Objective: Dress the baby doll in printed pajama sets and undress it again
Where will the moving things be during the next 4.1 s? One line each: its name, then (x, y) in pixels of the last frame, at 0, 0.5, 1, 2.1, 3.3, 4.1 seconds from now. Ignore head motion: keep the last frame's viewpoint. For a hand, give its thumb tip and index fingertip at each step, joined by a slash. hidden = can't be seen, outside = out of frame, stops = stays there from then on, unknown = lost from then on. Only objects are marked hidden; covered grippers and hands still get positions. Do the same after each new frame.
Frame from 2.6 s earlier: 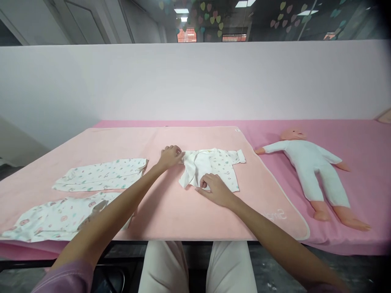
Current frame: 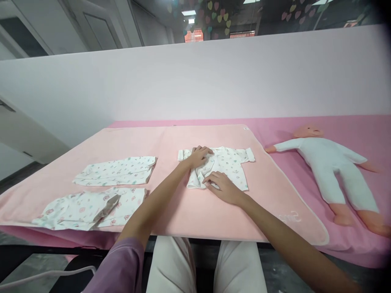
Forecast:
left hand: (204, 159)/(212, 155) (208, 158)/(208, 157) (208, 149)/(208, 149) (201, 148)/(201, 148) (200, 147)/(200, 149) (205, 168)/(206, 159)
right hand: (207, 184)/(204, 185) (204, 185)/(210, 186) (208, 183)/(214, 184) (213, 181)/(211, 179) (206, 146)/(206, 147) (208, 161)/(205, 150)

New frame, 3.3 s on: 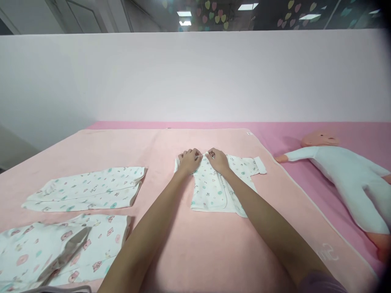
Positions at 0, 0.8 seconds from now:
left hand: (201, 155)/(200, 157) (209, 183)/(209, 170)
right hand: (207, 154)/(208, 155) (214, 176)/(210, 161)

